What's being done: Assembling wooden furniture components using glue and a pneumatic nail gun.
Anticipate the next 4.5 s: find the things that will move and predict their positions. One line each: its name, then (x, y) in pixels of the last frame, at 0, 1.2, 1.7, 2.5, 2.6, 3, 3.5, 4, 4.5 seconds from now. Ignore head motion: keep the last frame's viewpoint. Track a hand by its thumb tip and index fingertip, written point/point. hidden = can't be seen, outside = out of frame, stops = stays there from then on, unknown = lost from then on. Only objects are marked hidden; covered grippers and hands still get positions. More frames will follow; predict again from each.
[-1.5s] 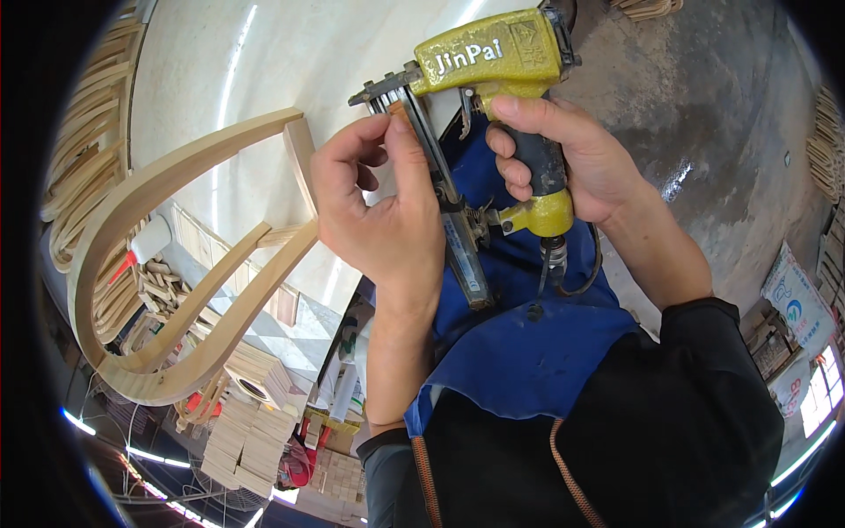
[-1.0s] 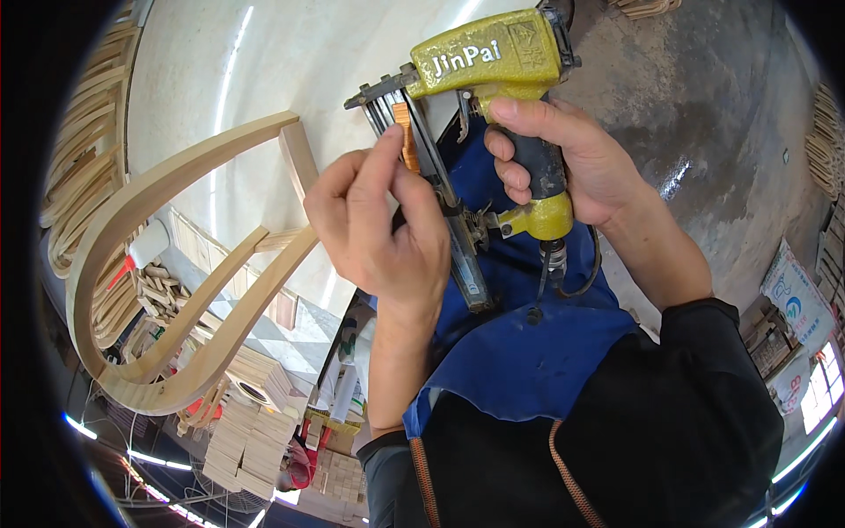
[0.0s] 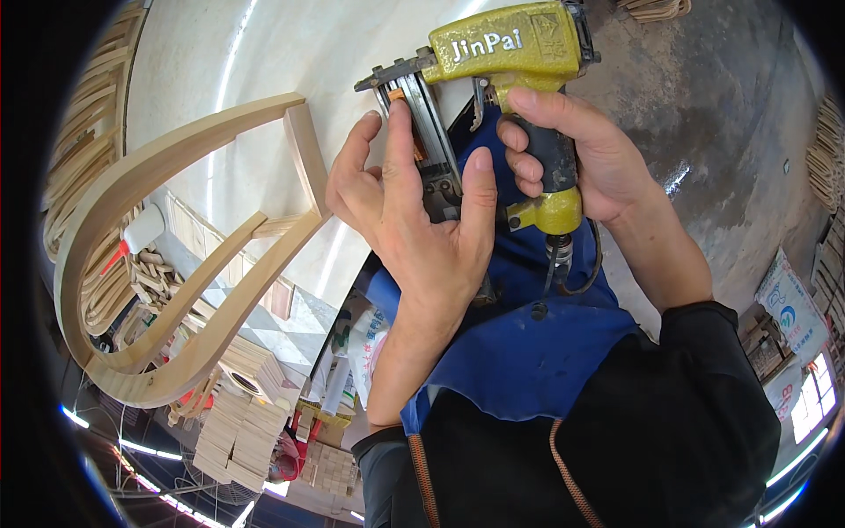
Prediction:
yellow JinPai pneumatic nail gun: (520, 92) (519, 90) (517, 92) (498, 94) (504, 91) (502, 120) (463, 168) (448, 169) (447, 169)
copper-colored nail strip: (408, 125) hidden (390, 93) hidden hidden hidden hidden hidden hidden
curved wooden furniture frame: (181, 242) (181, 242) (181, 242) (181, 242) (181, 242) (181, 242) (198, 232) (196, 228) (202, 233)
right hand: (517, 98)/(494, 106) (516, 97)/(491, 105) (518, 93)/(494, 105) (502, 89)/(489, 126) (505, 76)/(494, 124) (509, 107)/(478, 136) (458, 169)/(431, 187) (433, 189)/(418, 207) (428, 190)/(413, 199)

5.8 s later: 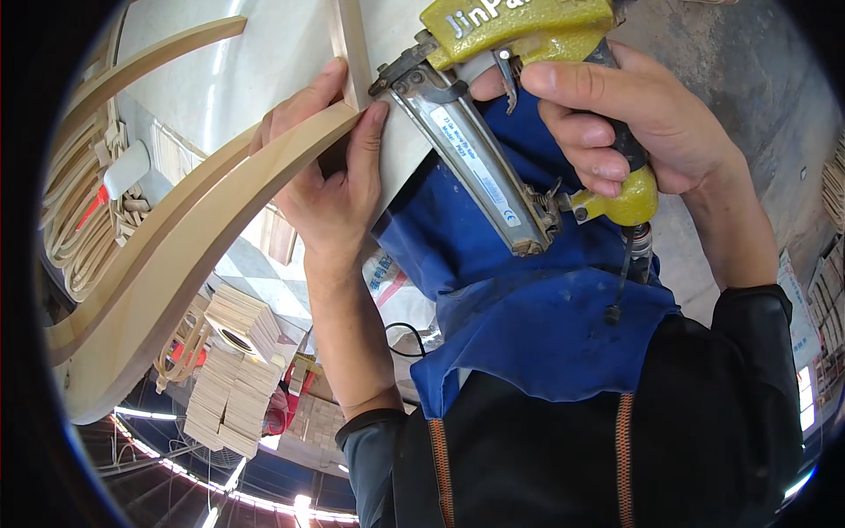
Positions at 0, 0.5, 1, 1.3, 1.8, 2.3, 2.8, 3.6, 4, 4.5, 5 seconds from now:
yellow JinPai pneumatic nail gun: (544, 61) (523, 56) (546, 57) (550, 60) (551, 58) (698, 230) (563, 118) (561, 119) (563, 110) (560, 105) (547, 105)
curved wooden furniture frame: (191, 152) (194, 159) (181, 148) (177, 152) (173, 158) (174, 188) (173, 200) (171, 214) (173, 215) (175, 210) (173, 219)
left hand: (382, 105)/(342, 73) (384, 104)/(348, 71) (380, 107)/(341, 78) (378, 105)/(340, 76) (380, 102)/(343, 68) (356, 163)/(335, 112) (295, 127)/(279, 73) (349, 55)/(347, 27) stops
right hand: (527, 76)/(485, 92) (513, 57)/(472, 88) (513, 80)/(477, 110) (522, 72)/(477, 98) (531, 80)/(485, 108) (635, 109)/(613, 46) (553, 72)/(516, 43) (548, 84)/(506, 52) (542, 74)/(516, 42) (563, 76)/(541, 47) (558, 81)/(542, 57)

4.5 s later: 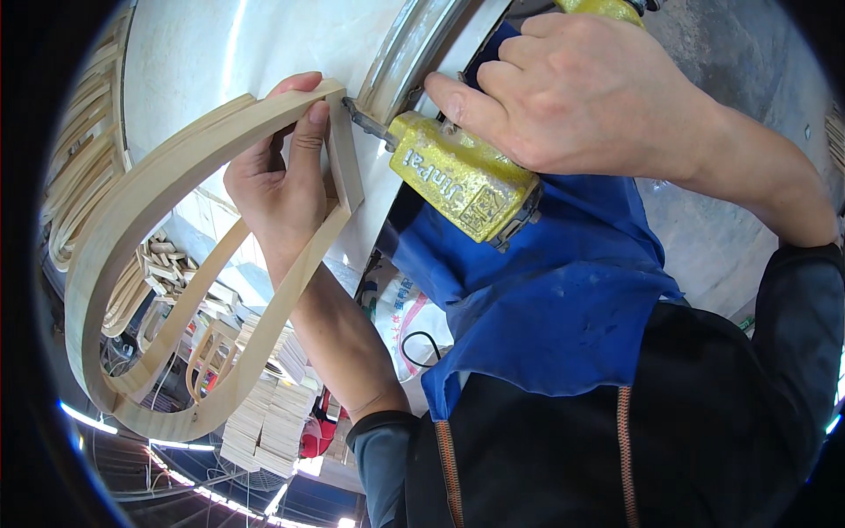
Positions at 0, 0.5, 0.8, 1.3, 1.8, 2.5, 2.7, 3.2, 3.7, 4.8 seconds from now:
yellow JinPai pneumatic nail gun: (482, 121) (475, 123) (476, 121) (481, 115) (480, 118) outside outside outside outside hidden
curved wooden furniture frame: (201, 251) (200, 258) (200, 259) (200, 256) (199, 251) (203, 236) (202, 225) (180, 178) (173, 167) (168, 188)
short beveled wooden slat: hidden hidden hidden hidden hidden hidden hidden (306, 256) (302, 249) (336, 94)
left hand: (320, 111)/(310, 86) (322, 110)/(313, 89) (323, 107)/(315, 90) (322, 107)/(316, 88) (321, 108)/(315, 89) (319, 114)/(317, 80) (298, 141)/(287, 94) (275, 249)/(256, 245) (313, 265)/(294, 261) (334, 159)/(307, 136)
right hand: (506, 88)/(481, 65) (505, 93)/(487, 74) (512, 85)/(500, 68) (485, 80)/(486, 74) (500, 76)/(478, 65) outside outside (295, 106)/(284, 84) (343, 186)/(314, 170) (327, 99)/(329, 86)

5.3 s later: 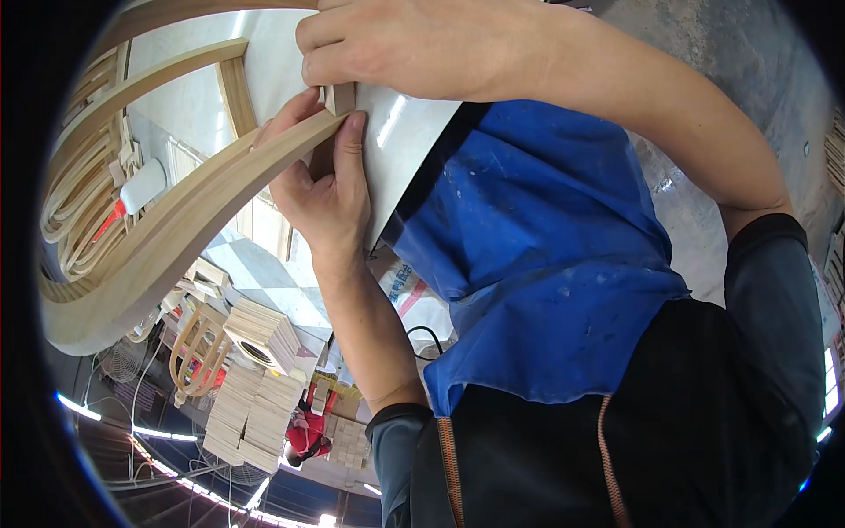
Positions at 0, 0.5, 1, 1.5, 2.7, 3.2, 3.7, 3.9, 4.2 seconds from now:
yellow JinPai pneumatic nail gun: hidden hidden hidden hidden (603, 22) (518, 73) (513, 75) (510, 73) (520, 63)
curved wooden furniture frame: (185, 139) (186, 145) (190, 152) (184, 145) (178, 143) (207, 149) (200, 149) (196, 151) (180, 156)
short beveled wooden slat: (341, 69) (345, 69) (348, 71) (346, 67) (338, 50) (334, 61) (334, 60) (332, 62) (336, 56)
right hand: (339, 65)/(340, 61) (344, 71)/(347, 66) (343, 75)/(345, 70) (340, 74)/(344, 68) (561, 27)/(556, 40) (496, 102)/(457, 115) (486, 103)/(463, 122) (482, 98)/(460, 118) (490, 90)/(467, 107)

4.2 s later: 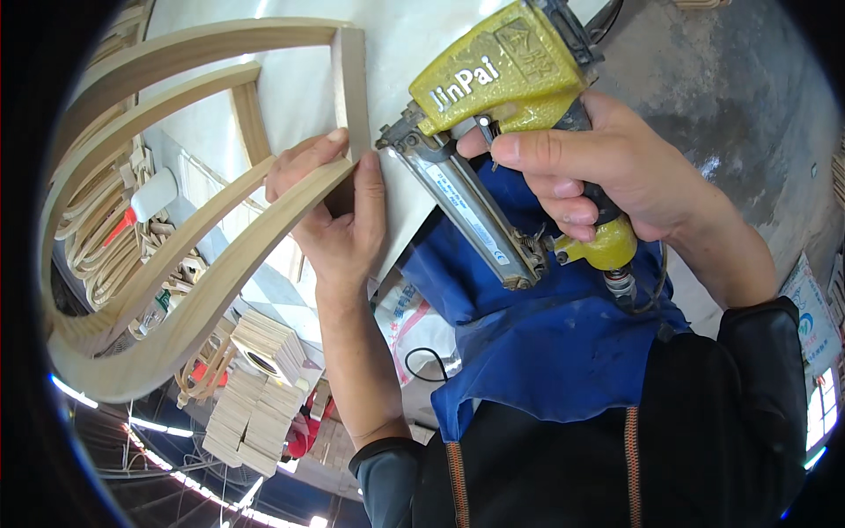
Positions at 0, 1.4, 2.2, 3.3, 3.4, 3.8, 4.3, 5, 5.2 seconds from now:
yellow JinPai pneumatic nail gun: (531, 121) outside stops
curved wooden furniture frame: (198, 191) (192, 225) stops
short beveled wooden slat: (350, 92) (413, 278) (376, 340) (365, 319) (367, 320) (402, 319) (407, 310) (357, 372) (324, 368)
dark red sandpaper sheet: hidden hidden (307, 370) (307, 370) (307, 370) (307, 370) (314, 348) (312, 345) (306, 353)
left hand: (373, 157)/(340, 134) (406, 283)/(303, 297) (385, 324)/(360, 325) (382, 332)/(361, 333) (384, 331)/(360, 330) (419, 336)/(386, 327) (324, 350)/(330, 355) (308, 343)/(321, 344) (310, 348)/(329, 347)
right hand: (500, 149)/(477, 156) (428, 225)/(428, 206) (416, 323)/(369, 329) (489, 265)/(493, 252) (491, 272)/(480, 251) (417, 328)/(388, 305) (422, 320)/(411, 309) (362, 371)/(365, 365) (327, 369)/(334, 367)

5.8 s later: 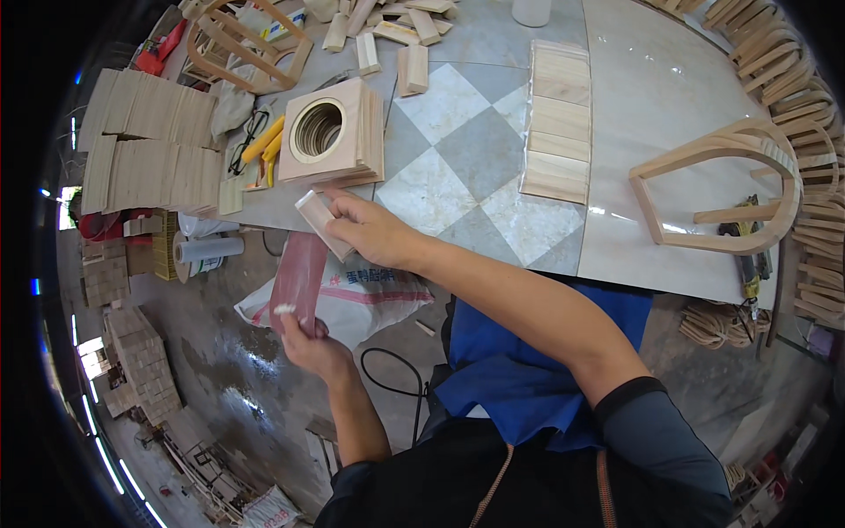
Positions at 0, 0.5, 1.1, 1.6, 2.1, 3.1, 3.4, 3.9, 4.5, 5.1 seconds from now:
short beveled wooden slat: (326, 226) (472, 205) (418, 171) (432, 197) (436, 197) (449, 213) (419, 156) (501, 232) (532, 273) (553, 273)
dark red sandpaper sheet: (298, 281) (431, 214) (438, 203) (439, 207) (437, 205) (440, 206) (431, 208) (412, 192) stops
left hand: (285, 313)/(302, 313) (423, 249)/(453, 262) (448, 245)/(472, 276) (447, 245)/(471, 277) (456, 247)/(477, 275) (447, 243)/(470, 270) (430, 236)/(458, 273) (421, 277)/(439, 301) (522, 264)/(515, 262) (528, 269)/(530, 253)
right hand: (336, 228)/(332, 229) (487, 226)/(485, 189) (432, 206)/(413, 166) (445, 228)/(424, 185) (457, 230)/(435, 192) (451, 237)/(444, 214) (424, 155)/(420, 131) (519, 226)/(481, 211) (552, 263)/(514, 247) (570, 280)/(544, 258)

